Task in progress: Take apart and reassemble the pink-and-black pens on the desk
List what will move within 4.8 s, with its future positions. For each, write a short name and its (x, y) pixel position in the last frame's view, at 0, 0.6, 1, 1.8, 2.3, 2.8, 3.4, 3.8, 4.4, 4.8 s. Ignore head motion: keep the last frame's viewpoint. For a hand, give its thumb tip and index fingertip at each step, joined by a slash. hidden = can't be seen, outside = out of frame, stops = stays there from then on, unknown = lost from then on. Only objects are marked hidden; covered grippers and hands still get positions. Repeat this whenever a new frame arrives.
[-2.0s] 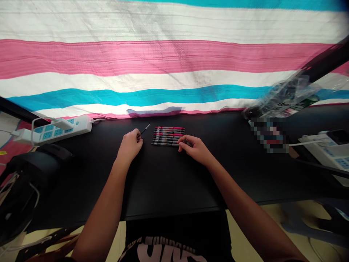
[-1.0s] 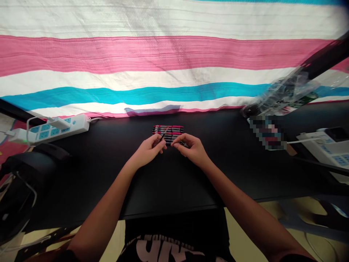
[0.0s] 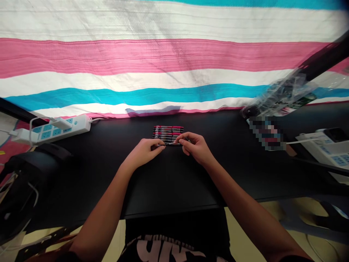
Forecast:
grey-and-black pen: (166, 144) (166, 144) (163, 141) (164, 139) (164, 142) (164, 143) (164, 141) (160, 141) (156, 140) (154, 140)
left hand: (164, 148)/(164, 149) (164, 147)/(164, 149) (161, 143)/(160, 144) (159, 141)/(158, 141) (160, 144)/(160, 145) (161, 147)/(161, 146) (160, 144)/(162, 144) (162, 142)/(161, 129) (158, 136)/(156, 131) (158, 135)/(158, 130)
right hand: (179, 139)/(177, 140) (180, 138)/(176, 141) (183, 136)/(180, 134) (181, 139)/(179, 132) (180, 139)/(176, 137) (176, 142)/(174, 140) (177, 141)/(175, 140) (174, 145)/(174, 145) stops

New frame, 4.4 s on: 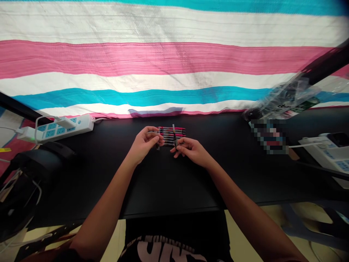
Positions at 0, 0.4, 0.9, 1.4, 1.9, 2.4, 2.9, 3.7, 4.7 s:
grey-and-black pen: (159, 141) (157, 141) (157, 142) (165, 139) (167, 140) (168, 142) (171, 146) (170, 146) (150, 144)
left hand: (161, 137)/(158, 132) (161, 136)/(160, 131) (161, 137)/(162, 130) (159, 138)/(161, 133) (159, 139)/(161, 136) (161, 143)/(164, 141) (167, 148)/(170, 146) (165, 148)/(168, 146) (138, 124)/(143, 135)
right hand: (176, 147)/(177, 147) (176, 146)/(177, 147) (177, 146)/(177, 146) (178, 145)/(179, 142) (180, 143)/(179, 142) (180, 144)/(179, 141) (177, 144)/(178, 148) (179, 144)/(180, 147) (171, 154)/(174, 156)

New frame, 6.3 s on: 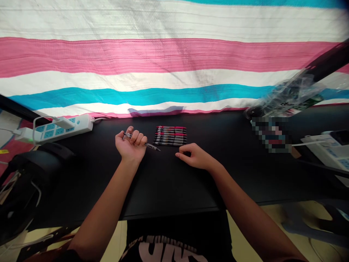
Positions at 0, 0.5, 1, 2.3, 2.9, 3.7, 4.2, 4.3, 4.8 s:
grey-and-black pen: (143, 143) (145, 143) (146, 143) (143, 142) (146, 143) (166, 142) (167, 147) stops
left hand: (126, 130)/(129, 134) (126, 130)/(128, 134) (127, 130)/(129, 134) (124, 129)/(127, 135) (124, 128)/(130, 136) (159, 136)/(158, 133) (156, 147)/(153, 148) (155, 146)/(153, 148) (156, 147)/(154, 145)
right hand: (177, 155)/(188, 160) (176, 155)/(187, 160) (176, 155)/(187, 160) (176, 154)/(186, 160) (176, 153)/(187, 159) (180, 144)/(181, 144) (181, 149)/(180, 150) stops

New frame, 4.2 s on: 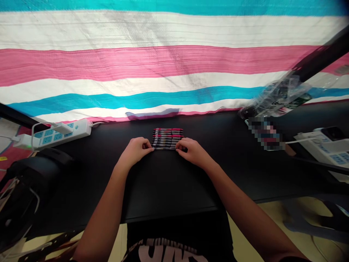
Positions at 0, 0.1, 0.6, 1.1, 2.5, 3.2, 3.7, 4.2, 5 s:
grey-and-black pen: (165, 148) (165, 148) (165, 149) (165, 147) (170, 151) (178, 181) (177, 180) (177, 180) (173, 181)
pink pen: (168, 130) (168, 130) (168, 130) (168, 130) (169, 129) (175, 152) (175, 152) (175, 152) (172, 152)
bunch of pink, grey and black pens: (167, 139) (167, 139) (167, 139) (167, 139) (170, 140) (176, 166) (176, 166) (175, 166) (172, 167)
left hand: (153, 149)/(151, 150) (153, 148)/(151, 150) (153, 149)/(151, 147) (147, 122)/(155, 122) (153, 126)/(160, 126) (156, 155)/(163, 150) (153, 154)/(160, 150) (153, 155)/(160, 152) (156, 157)/(159, 154)
right hand: (179, 150)/(177, 151) (179, 150)/(178, 152) (178, 150)/(178, 150) (184, 120)/(179, 120) (185, 120)/(175, 122) (200, 148)/(185, 146) (193, 150)/(181, 149) (195, 150)/(184, 149) (184, 155)/(177, 155)

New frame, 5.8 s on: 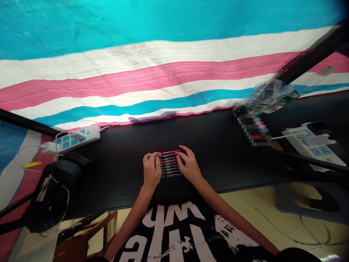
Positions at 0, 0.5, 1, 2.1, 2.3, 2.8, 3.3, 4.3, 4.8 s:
pink pen: (170, 152) (169, 151) (170, 151) (173, 133) (173, 131) (170, 134) (169, 136) (165, 135) (164, 135)
pink pen grip section: hidden hidden hidden (177, 132) (177, 130) (174, 135) (173, 135) (181, 132) (187, 129)
left hand: (157, 158)/(161, 155) (157, 157)/(161, 151) (157, 149)/(162, 145) (170, 133)/(172, 133) (169, 133)/(170, 133) (168, 136)/(168, 135) (167, 137)/(167, 138) (167, 137)/(167, 136) (166, 137)/(166, 135)
right hand: (179, 157)/(174, 154) (178, 157)/(173, 152) (181, 152)/(176, 145) (176, 131)/(176, 133) (175, 134)/(175, 130) (173, 135)/(172, 133) (175, 135)/(176, 137) (176, 135)/(177, 134) (180, 131)/(182, 131)

